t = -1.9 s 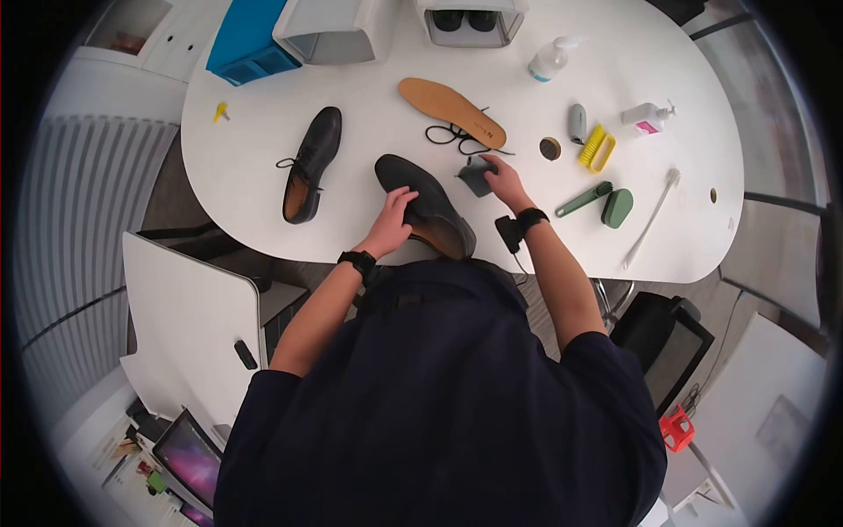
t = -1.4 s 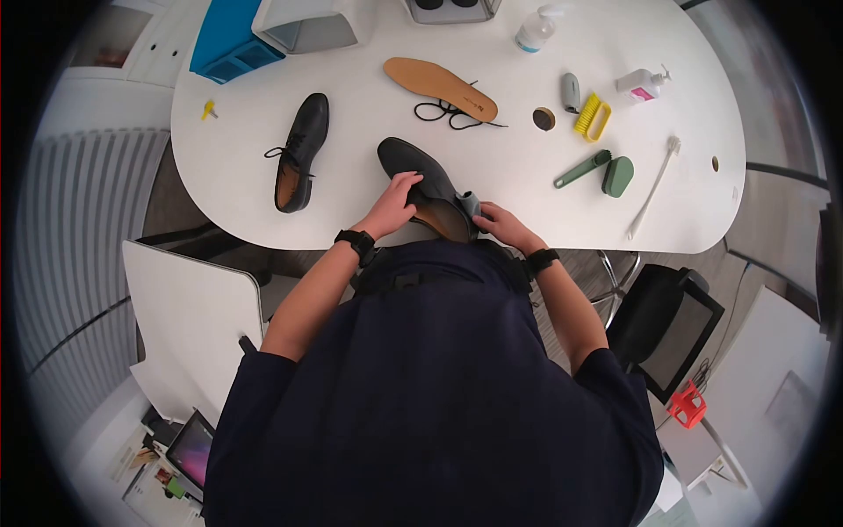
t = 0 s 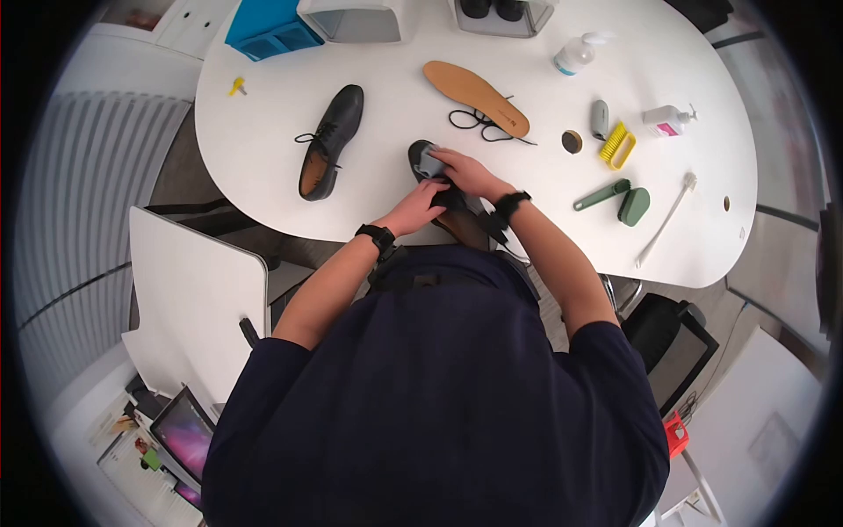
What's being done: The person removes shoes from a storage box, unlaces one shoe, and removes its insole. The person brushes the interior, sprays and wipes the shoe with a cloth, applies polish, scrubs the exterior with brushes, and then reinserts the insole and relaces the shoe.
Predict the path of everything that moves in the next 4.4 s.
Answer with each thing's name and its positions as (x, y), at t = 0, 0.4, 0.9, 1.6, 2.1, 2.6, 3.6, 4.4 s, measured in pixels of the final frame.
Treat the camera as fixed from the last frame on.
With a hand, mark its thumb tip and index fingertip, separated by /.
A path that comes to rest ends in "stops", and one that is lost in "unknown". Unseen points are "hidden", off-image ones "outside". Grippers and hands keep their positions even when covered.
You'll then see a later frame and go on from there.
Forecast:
black leather shoe without laces: (449, 196) (450, 195) (454, 194) (460, 198) (458, 196) (460, 191) (475, 192) (482, 173)
gray cleaning cloth: (429, 162) (421, 155) (492, 221) (453, 174) (466, 161) (418, 160) (456, 167) (466, 191)
left hand: (442, 210)/(447, 186) (440, 210)/(446, 185) (438, 209)/(447, 185) (448, 218)/(455, 193) (437, 189)/(441, 176) (411, 150)/(403, 143) (442, 178)/(447, 169) (459, 201)/(461, 194)
right hand: (447, 169)/(431, 153) (439, 161)/(420, 146) (499, 235)/(492, 220) (471, 175)/(453, 167) (476, 164)/(478, 155) (479, 209)/(473, 184) (507, 203)/(505, 194) (493, 196)/(490, 182)

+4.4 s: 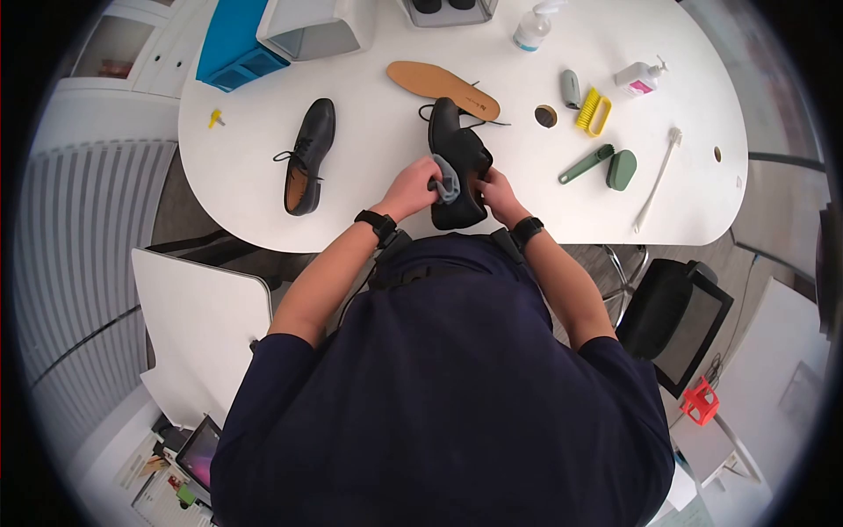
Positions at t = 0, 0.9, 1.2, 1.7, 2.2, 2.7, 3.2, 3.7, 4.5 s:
black leather shoe without laces: (458, 161) (420, 158) (421, 151) (428, 159) (420, 161) (412, 167) (416, 171) (425, 179) (423, 175)
gray cleaning cloth: (445, 180) (407, 187) (435, 189) (514, 176) (535, 92) stops
gray shoe polish bottle: (569, 88) (569, 88) (569, 88) (569, 88) (569, 88) (569, 83) (530, 126) (447, 147) (444, 142)
left hand: (437, 191)/(438, 184) (402, 191)/(394, 189) (434, 189)/(431, 186) (409, 157)/(416, 136) (407, 176)/(418, 152) (398, 194)/(411, 167) (413, 187)/(415, 165) (421, 191)/(427, 171) (415, 195)/(421, 171)
right hand: (473, 181)/(468, 168) (442, 185)/(439, 165) (447, 209)/(443, 169) (515, 178)/(518, 172) (552, 105)/(561, 89) (565, 94)/(560, 81) (526, 127)/(540, 120) (439, 153)/(455, 135) (436, 153)/(443, 133)

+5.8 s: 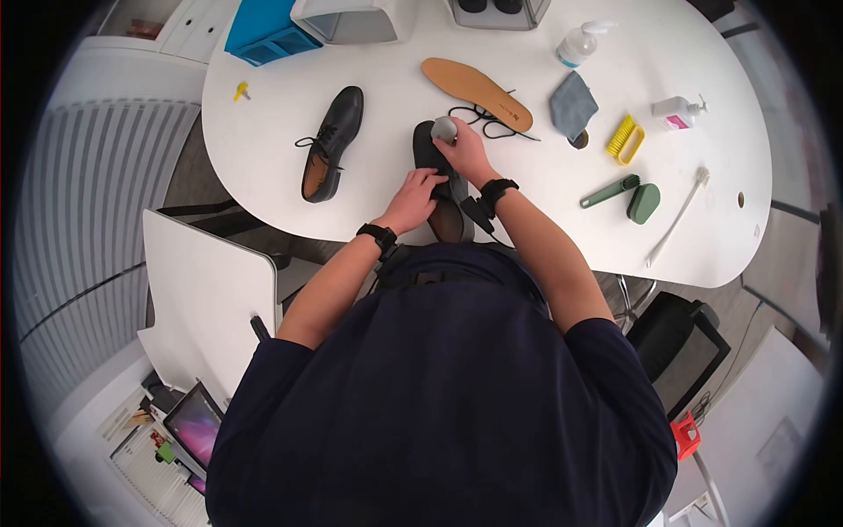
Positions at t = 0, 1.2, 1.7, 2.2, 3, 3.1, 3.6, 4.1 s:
gray shoe polish bottle: (444, 132) (496, 204) (497, 190) (420, 189) (417, 125) (418, 122) (426, 118) (400, 146)
left hand: (433, 201)/(444, 178) (430, 200)/(442, 179) (444, 206)/(454, 179) (418, 176)/(418, 169) (423, 124)/(416, 110) (425, 122)/(417, 107) (435, 121)/(425, 107) (412, 145)/(395, 135)
right hand: (437, 139)/(444, 121) (489, 208)/(492, 203) (488, 192)/(489, 188) (444, 206)/(452, 187) (465, 218)/(471, 190) stops

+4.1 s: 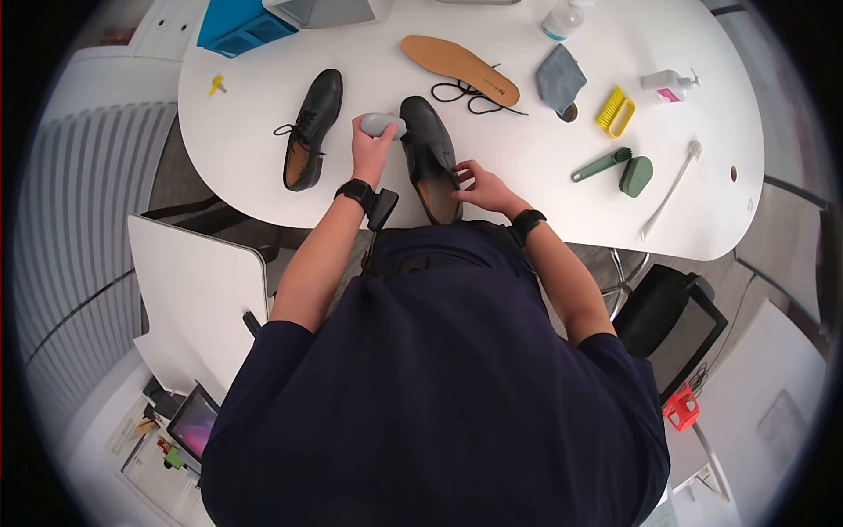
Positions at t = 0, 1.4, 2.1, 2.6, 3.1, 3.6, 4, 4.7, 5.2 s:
gray shoe polish bottle: (382, 126) (412, 171) (469, 161) (590, 124) (592, 98) stops
yellow scrub brush: (615, 112) (615, 112) (615, 112) (615, 112) (617, 110) (615, 108) (623, 103) (446, 141) (456, 106)
left hand: (395, 124)/(377, 116) (421, 175)/(420, 159) (458, 178)/(456, 154) (431, 181)/(438, 167) (430, 179)/(439, 166) (429, 179)/(437, 166) (430, 181)/(438, 167) (421, 170)/(403, 146) unknown
right hand: (454, 196)/(458, 170) (469, 195)/(466, 172) (480, 184)/(484, 161) (581, 136)/(583, 134) (606, 126)/(611, 114) (606, 127)/(617, 124) (613, 119)/(625, 120) (462, 158)/(470, 130) (457, 128)/(467, 96)

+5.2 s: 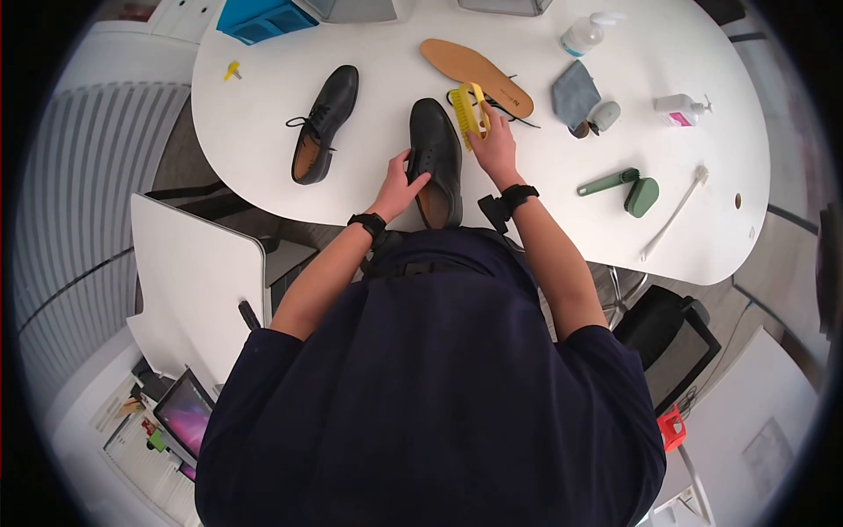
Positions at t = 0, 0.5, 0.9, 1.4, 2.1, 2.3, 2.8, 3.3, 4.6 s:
black leather shoe without laces: (435, 164) (434, 164) (428, 165) (430, 168) (442, 173) (442, 173) (447, 166) (457, 164) (448, 148)
yellow scrub brush: (470, 113) (447, 140) (454, 182) (467, 192) (466, 149) (416, 157) (394, 138) (418, 123) (418, 180)
right hand: (470, 135)/(482, 105) (464, 158)/(473, 122) (470, 197)/(476, 178) (478, 214)/(485, 201) (465, 175)/(479, 159) (434, 191)/(434, 165) (466, 193)/(471, 164) (482, 185)/(479, 157) (468, 173)/(467, 155)

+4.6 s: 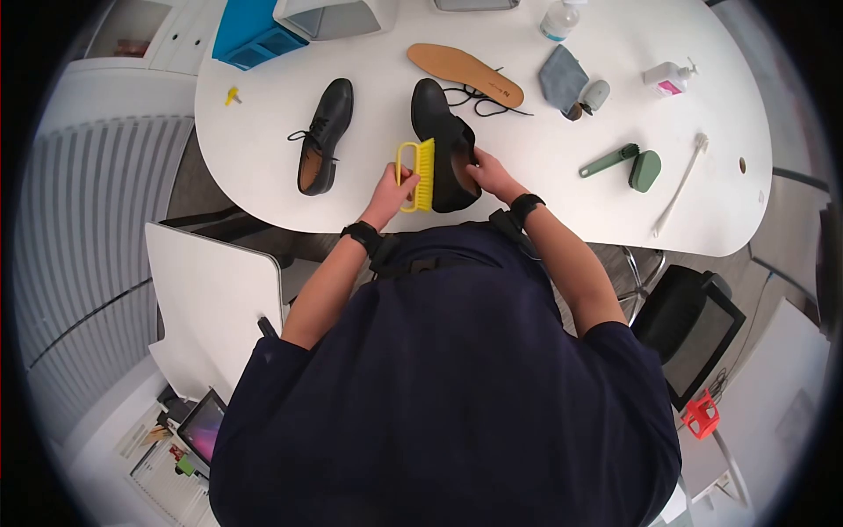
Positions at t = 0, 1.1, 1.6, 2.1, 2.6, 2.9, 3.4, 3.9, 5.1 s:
black leather shoe without laces: (445, 145) (425, 152) (432, 151) (425, 152) (423, 151) (423, 152) (422, 152) (434, 161) (425, 165)
yellow scrub brush: (416, 175) (411, 137) (560, 150) (616, 118) stops
green long-handled brush: (610, 159) (610, 159) (610, 159) (610, 159) (611, 158) (602, 168) (587, 173) (480, 172) (469, 184)
left hand: (414, 173)/(405, 174) (412, 148)/(412, 140) (435, 158)/(437, 133) (419, 165)/(426, 143) (404, 164)/(420, 145) (410, 165)/(420, 143) (411, 164)/(419, 144) (420, 173)/(429, 158) (397, 182)/(405, 163)
right hand: (467, 166)/(464, 149) (441, 183)/(438, 158) (547, 170)/(552, 166) (613, 140)/(610, 140) (594, 165)/(599, 151) (574, 180)/(582, 172) (576, 193)/(589, 176) (488, 182)/(486, 163) (474, 199)/(471, 180)

